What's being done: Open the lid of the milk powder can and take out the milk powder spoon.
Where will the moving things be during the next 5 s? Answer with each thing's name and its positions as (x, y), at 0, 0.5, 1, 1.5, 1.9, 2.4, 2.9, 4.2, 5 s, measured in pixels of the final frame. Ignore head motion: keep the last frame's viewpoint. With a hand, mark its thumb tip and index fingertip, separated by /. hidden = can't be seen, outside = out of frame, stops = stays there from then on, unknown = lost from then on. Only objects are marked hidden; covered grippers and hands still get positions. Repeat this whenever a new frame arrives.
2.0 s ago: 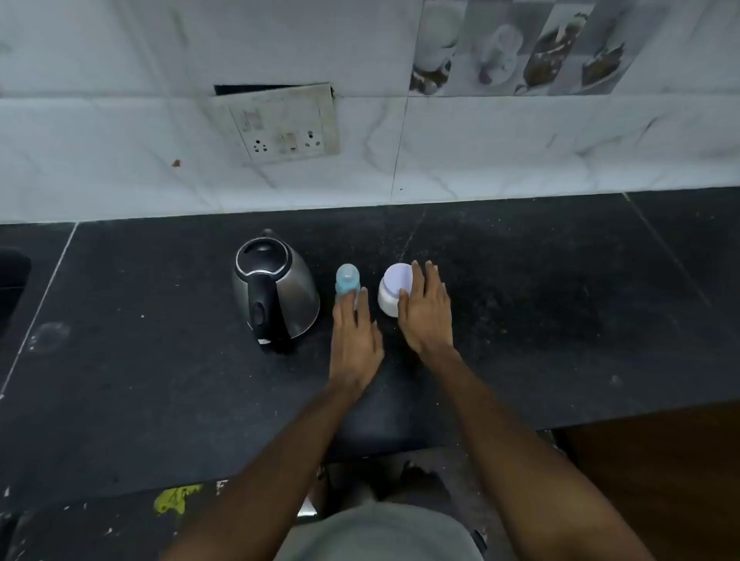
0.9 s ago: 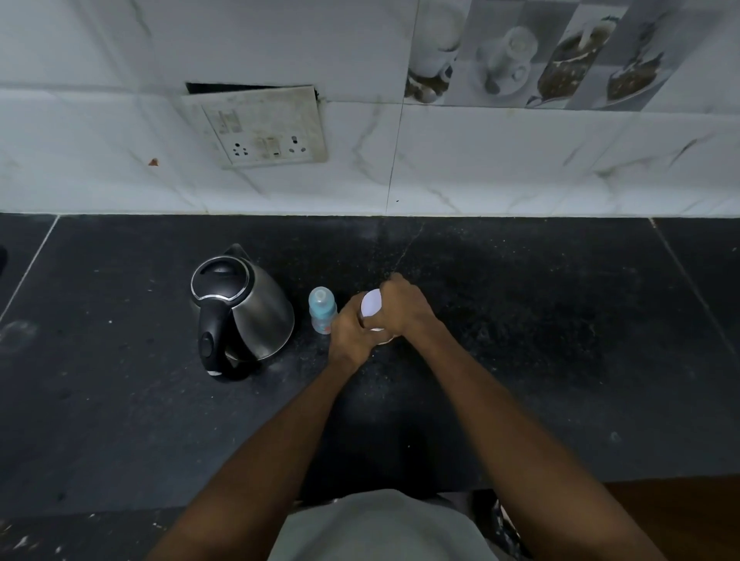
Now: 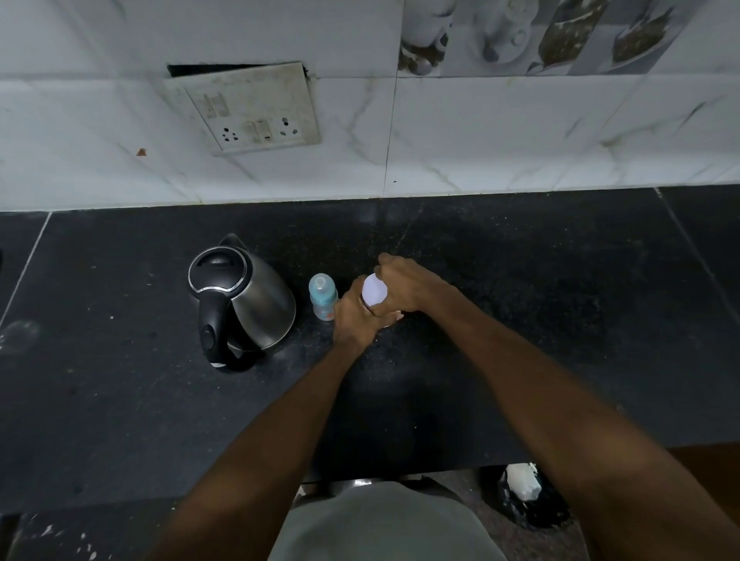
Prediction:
lavender jar lid: (377, 289) (374, 288) (375, 294) (379, 294) (373, 291) (371, 287) (376, 292) (377, 295) (435, 307)
right hand: (372, 310)/(387, 287) (363, 305)/(380, 272) (369, 314)/(372, 286) (364, 287)/(366, 253) (369, 308)/(371, 269) (362, 294)/(383, 268) (367, 283)/(377, 265) (391, 302)/(362, 299) (420, 322)/(441, 294)

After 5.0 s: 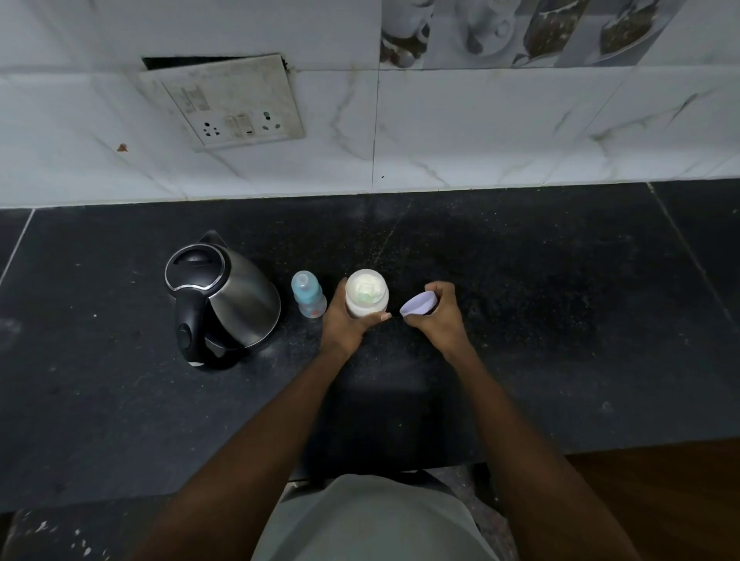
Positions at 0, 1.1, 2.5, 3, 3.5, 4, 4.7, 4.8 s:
lavender jar lid: (419, 304) (403, 313) stops
clear baby bottle: (311, 305) (311, 305) (304, 317) (306, 316) (303, 339) (303, 344) stops
clear bottle cap: (304, 282) (304, 282) (301, 296) (294, 290) (302, 278) (308, 302) stops
blue bottle ring with teat: (308, 293) (308, 293) (303, 304) (307, 306) (302, 325) (303, 330) (302, 332) (296, 335)
left hand: (390, 318)/(363, 282) (368, 327)/(351, 300) (319, 319)/(309, 295) (323, 315)/(308, 300) (321, 338)/(304, 317) (318, 347)/(302, 322) (316, 350)/(301, 323) (315, 349)/(301, 329)
right hand: (405, 319)/(427, 290) (405, 280)/(393, 254) (298, 313)/(301, 291) (304, 299)/(280, 282) (308, 292)/(296, 259) (316, 307)/(307, 279) (280, 320)/(297, 311) (271, 325)/(291, 314)

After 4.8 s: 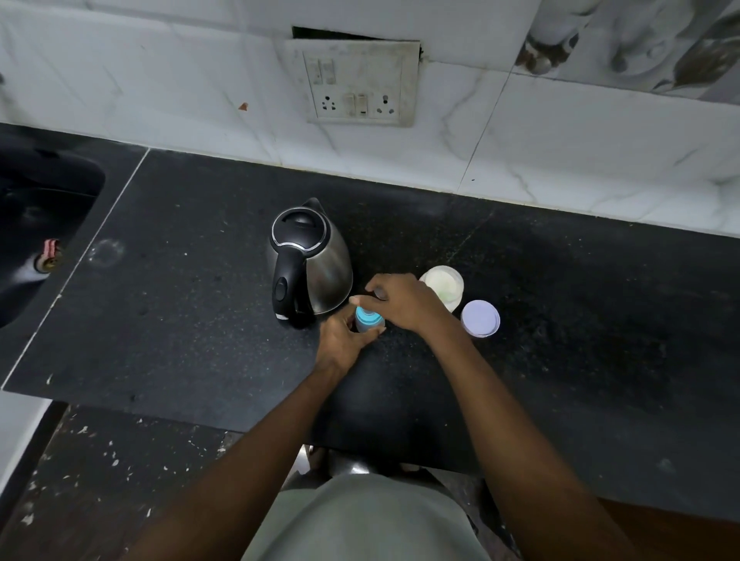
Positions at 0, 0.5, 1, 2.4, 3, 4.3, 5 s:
clear baby bottle: (367, 325) (370, 322) (372, 327) (367, 328) (367, 325) (341, 335) (361, 330)
blue bottle ring with teat: (369, 313) (382, 303) (389, 312) (381, 307) (381, 309) (367, 306) (379, 316)
left hand: (382, 331)/(372, 310) (390, 332)/(373, 301) (392, 343)/(382, 316) (389, 342)/(377, 311) (389, 340)/(379, 308) (363, 347)/(345, 319) (381, 341)/(365, 315)
right hand: (354, 298)/(369, 293) (378, 311)/(386, 299) (387, 333)/(375, 309) (363, 313)/(366, 291) (362, 293)/(376, 282) (374, 317)/(369, 288) (389, 312)/(380, 293)

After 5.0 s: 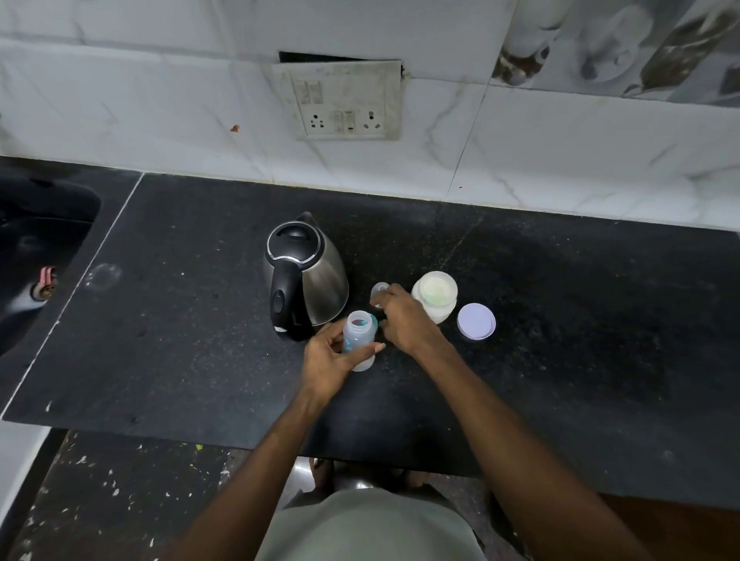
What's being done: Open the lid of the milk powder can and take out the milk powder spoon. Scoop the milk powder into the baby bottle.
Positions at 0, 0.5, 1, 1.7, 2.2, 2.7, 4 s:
clear baby bottle: (360, 338) (392, 331) (397, 330) (395, 332) stops
left hand: (380, 347)/(363, 323) (416, 340)/(399, 316) (419, 342)/(406, 318) (421, 338)/(401, 318) (415, 341)/(397, 324) (417, 340)/(399, 321) (416, 344)/(396, 329)
right hand: (386, 319)/(376, 301) (447, 285)/(448, 286) (442, 298)/(454, 291) (443, 293)/(454, 287) (452, 279)/(456, 287) (443, 292)/(442, 290) (448, 301)/(442, 296)

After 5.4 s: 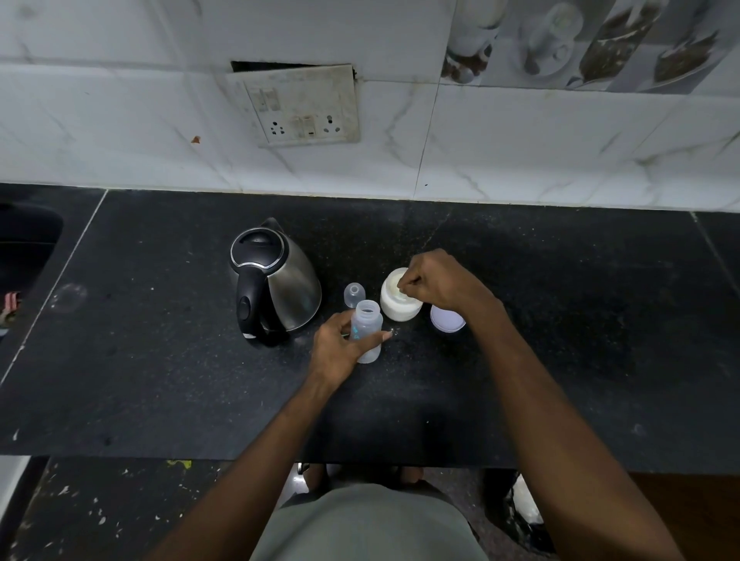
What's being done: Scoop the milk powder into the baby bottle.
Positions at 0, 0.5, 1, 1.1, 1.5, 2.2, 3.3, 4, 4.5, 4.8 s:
clear baby bottle: (367, 330) (361, 316) (366, 309) (365, 307) (359, 300) (338, 298) (343, 298) stops
pale green measuring scoop: (400, 286) (414, 281) (414, 288) (413, 286) (408, 261) (348, 275) (348, 284) (348, 282) (351, 280) (355, 280)
left hand: (389, 334)/(373, 319) (386, 322)/(368, 305) (387, 318)/(370, 294) (386, 318)/(369, 291) (380, 312)/(360, 283) (361, 309)/(338, 280) (365, 309)/(343, 281) stops
right hand: (410, 287)/(404, 291) (442, 279)/(435, 280) (440, 292)/(433, 292) (439, 290)/(434, 289) (439, 268)/(432, 267) (383, 273)/(379, 272) (378, 292)/(369, 277) (380, 298)/(370, 283) (384, 297)/(375, 283) (388, 297)/(382, 288)

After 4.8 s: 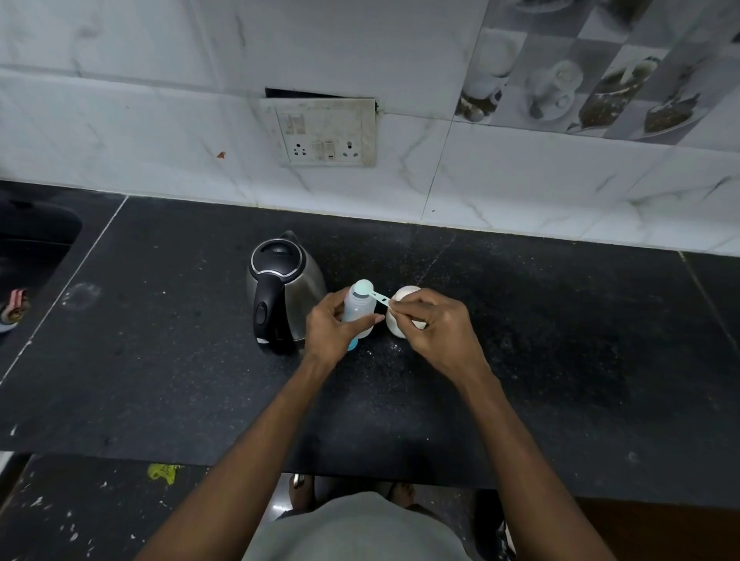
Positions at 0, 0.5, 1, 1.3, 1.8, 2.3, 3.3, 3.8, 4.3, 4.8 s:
clear baby bottle: (358, 309) (359, 312) (354, 334) (349, 348) (339, 346) (329, 355) (333, 351) (340, 344) (343, 359) (337, 357)
blue bottle ring with teat: (351, 345) (351, 345) (351, 345) (351, 345) (351, 345) (351, 345) (359, 309) (366, 312) (357, 335) (359, 337)
pale green measuring scoop: (371, 291) (377, 289) (418, 293) (415, 301) (410, 308) stops
left hand: (380, 319)/(359, 292) (382, 323)/(362, 294) (378, 345)/(363, 316) (373, 358)/(356, 331) (358, 359)/(343, 333) (349, 367)/(332, 340) (351, 365)/(335, 341) (360, 359)/(343, 332) (361, 377)/(344, 346) (339, 338)/(323, 330)
right hand: (400, 310)/(395, 301) (409, 303)/(406, 295) (445, 294)/(436, 291) (422, 294)/(423, 295) (411, 297)/(418, 295) (355, 322)/(350, 302) (360, 324)/(355, 296) (372, 328)/(362, 301) (357, 342)/(361, 323) (367, 332)/(365, 305)

